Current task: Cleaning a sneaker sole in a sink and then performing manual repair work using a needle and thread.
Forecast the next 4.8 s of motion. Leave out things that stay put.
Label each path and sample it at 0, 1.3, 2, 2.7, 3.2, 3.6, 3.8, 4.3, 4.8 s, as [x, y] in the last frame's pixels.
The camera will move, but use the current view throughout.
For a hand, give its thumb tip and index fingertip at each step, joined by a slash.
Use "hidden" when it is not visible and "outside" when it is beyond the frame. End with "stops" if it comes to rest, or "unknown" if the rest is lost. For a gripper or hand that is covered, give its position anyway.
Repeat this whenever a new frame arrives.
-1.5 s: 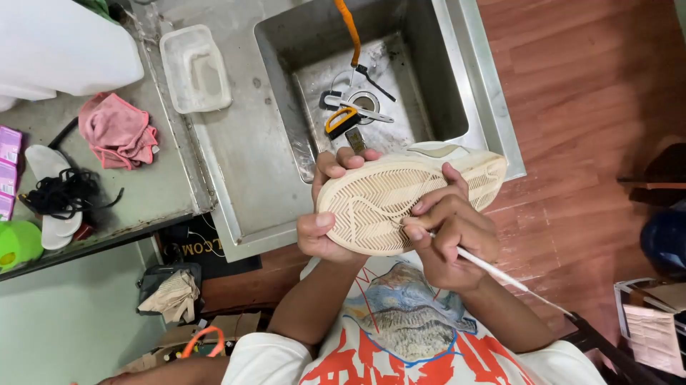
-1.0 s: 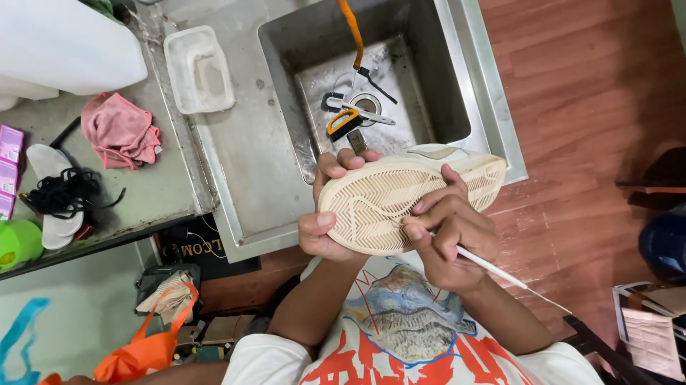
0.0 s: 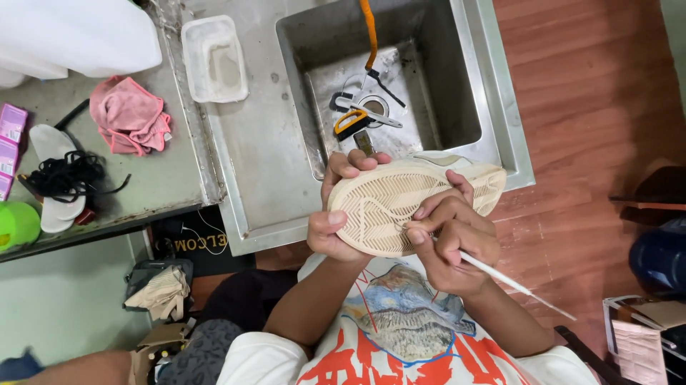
cream sneaker: [413, 205] [401, 206] stops
white-handled metal pick: [490, 271] [479, 264] [473, 263] [470, 270] [466, 260] [469, 259] [468, 258] [475, 256] [470, 267]
right hand: [410, 228]/[447, 263] [403, 220]/[440, 258] [401, 222]/[434, 258] [397, 227]/[432, 262] [394, 222]/[432, 259] [394, 222]/[430, 258] [393, 219]/[428, 255] [393, 219]/[432, 254] [394, 225]/[431, 261]

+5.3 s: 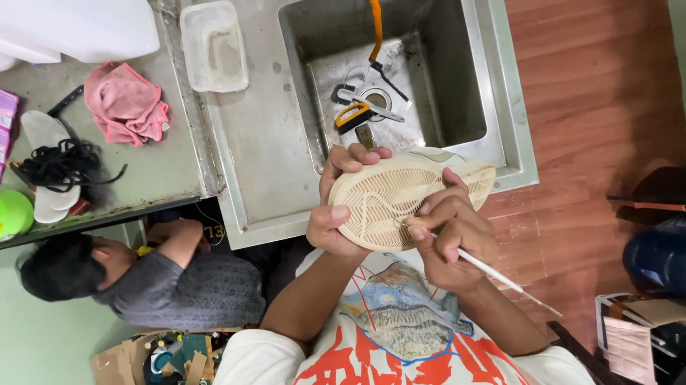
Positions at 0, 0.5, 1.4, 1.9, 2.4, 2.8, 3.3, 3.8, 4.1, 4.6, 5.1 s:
cream sneaker: [407, 200] [411, 201] [402, 196] [405, 194] [410, 194] [415, 190] [446, 159] [493, 113] [508, 106] [527, 87] [527, 91]
white-handled metal pick: [482, 266] [479, 276] [479, 275] [472, 282] [492, 265] [493, 268] [525, 229] [591, 172] [626, 161] [633, 159] [634, 152]
left hand: [345, 215]/[351, 174] [350, 216]/[356, 175] [352, 220]/[355, 178] [344, 217]/[349, 173] [352, 214]/[356, 171] [357, 213]/[361, 169] [396, 179]/[396, 142] [450, 132]/[445, 100] [461, 128]/[454, 95] [476, 112]/[468, 79] [477, 109]/[469, 77]
right hand: [409, 223]/[441, 260] [405, 228]/[435, 265] [405, 228]/[429, 262] [389, 235]/[426, 273] [412, 218]/[445, 258] [407, 225]/[441, 262] [439, 194]/[472, 228] [500, 151]/[529, 171] [529, 144]/[562, 165] [525, 122]/[561, 152] [528, 121]/[568, 156]

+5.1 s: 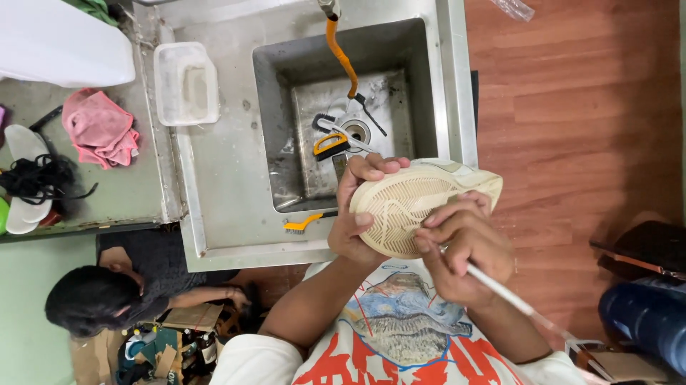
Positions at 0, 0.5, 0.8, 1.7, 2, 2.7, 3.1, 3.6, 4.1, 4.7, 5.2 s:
cream sneaker: [419, 206] [418, 219] [420, 223] [419, 221] [422, 223] [423, 234] [413, 237] [407, 242] [411, 244] [416, 241] [415, 240]
white-handled metal pick: [496, 287] [479, 315] [492, 302] [483, 316] [497, 307] [504, 312] [502, 312] [494, 316] [497, 313] [505, 313] [499, 308]
left hand: [370, 217]/[372, 182] [367, 230]/[373, 192] [365, 233]/[371, 195] [364, 235]/[369, 196] [361, 237]/[367, 196] [330, 235]/[346, 193] [325, 239]/[341, 198] [317, 242]/[336, 201] [325, 240]/[343, 202] [331, 232]/[349, 196] [328, 234]/[346, 196]
right hand: [418, 234]/[445, 275] [403, 259]/[435, 300] [422, 254]/[455, 294] [408, 258]/[435, 296] [426, 252]/[457, 296] [431, 253]/[461, 293] [422, 257]/[458, 297] [416, 264]/[454, 304] [423, 264]/[463, 304] [427, 262]/[467, 303] [424, 257]/[462, 297]

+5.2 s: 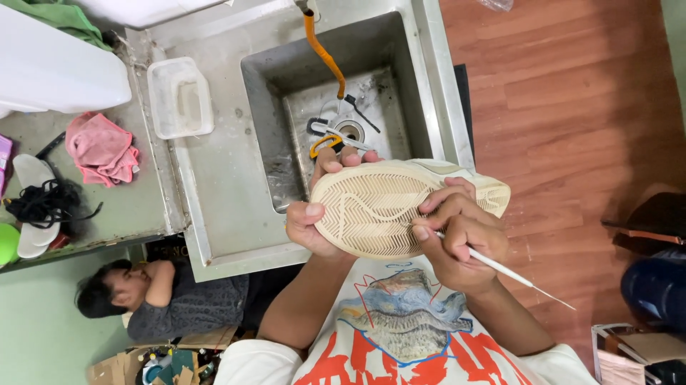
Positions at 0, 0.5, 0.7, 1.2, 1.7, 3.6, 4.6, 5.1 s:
cream sneaker: [404, 207] [387, 203] [368, 191] [186, 126] [184, 127] [226, 210] [175, 137] [175, 113]
white-handled metal pick: [494, 264] [472, 248] [442, 226] [354, 143] hidden hidden hidden [365, 161]
wooden scrub brush: hidden hidden hidden [336, 167] [336, 167] [310, 141] [198, 82] [210, 120]
left hand: [318, 210]/[333, 171] [305, 208]/[317, 170] [290, 199]/[302, 164] [151, 158]/[150, 134] [157, 143]/[155, 128] [169, 242]/[178, 225] [153, 146]/[156, 146] [145, 113]/[146, 109]
right hand: [415, 223]/[457, 260] [402, 219]/[442, 253] [381, 208]/[421, 239] [337, 160]/[348, 164] [334, 138]/[348, 144] [319, 159]/[308, 146] [213, 97]/[210, 73] [218, 141]/[220, 114]

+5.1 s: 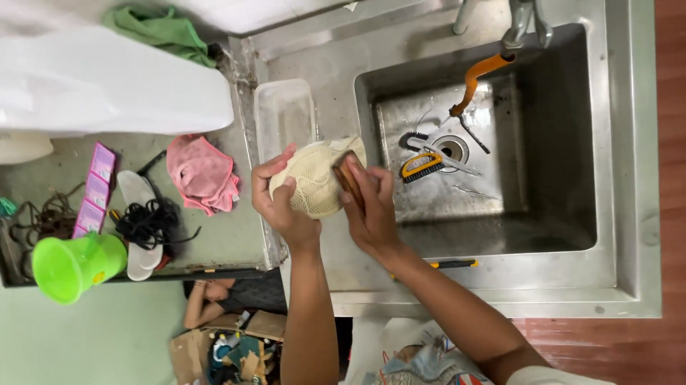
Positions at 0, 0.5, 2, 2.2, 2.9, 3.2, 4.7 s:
cream sneaker: [318, 176] [319, 169] [315, 167] [312, 168] [312, 167] [312, 163] [320, 155]
wooden scrub brush: [349, 180] [359, 158] [360, 179] [356, 170] [351, 160] [348, 154] [352, 179]
left hand: [289, 180]/[287, 171] [282, 176]/[277, 158] [264, 174]/[261, 159] [263, 176]/[260, 161] [267, 172]/[264, 156] [269, 165]/[266, 149] [282, 150]/[280, 133]
right hand: [349, 196]/[354, 165] [348, 171]/[352, 137] [349, 198]/[353, 166] [348, 190]/[355, 156] [343, 177]/[349, 146] [337, 170]/[344, 139] [340, 202]/[339, 172]

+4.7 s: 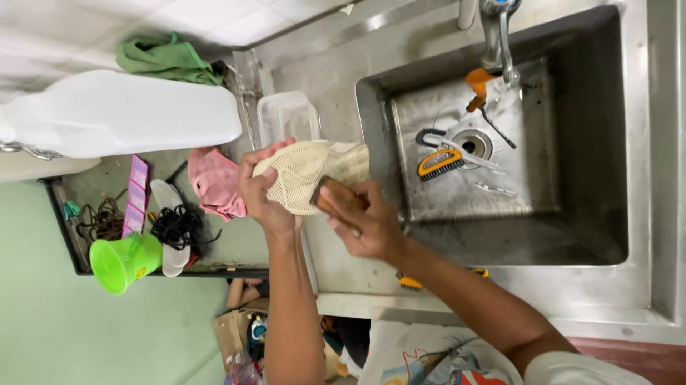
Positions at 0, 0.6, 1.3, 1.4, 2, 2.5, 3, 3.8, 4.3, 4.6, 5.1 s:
cream sneaker: [310, 175] [310, 173] [308, 178] [311, 173] [314, 167] [321, 163] [325, 184] [327, 197] [312, 201] stops
wooden scrub brush: [338, 202] [344, 168] [332, 164] [334, 183] [324, 172] [329, 175] [347, 178] [363, 177] [345, 194] [343, 178] [351, 166]
left hand: [270, 174]/[270, 156] [278, 169]/[279, 148] [245, 170]/[289, 150] [246, 167]/[288, 147] [235, 184]/[300, 143] [242, 177]/[308, 141] [280, 184]/[296, 171] [288, 210]/[292, 194] [269, 223]/[253, 202] [261, 227]/[257, 204] [256, 225]/[255, 205]
right hand: [333, 219]/[327, 193] [336, 184]/[333, 155] [324, 182]/[320, 148] [329, 204]/[331, 169] [315, 193]/[309, 158] [319, 202]/[312, 168] [343, 200]/[339, 164] [360, 185]/[366, 154] [341, 210]/[341, 178] [340, 197]/[337, 164] [347, 182]/[340, 154]

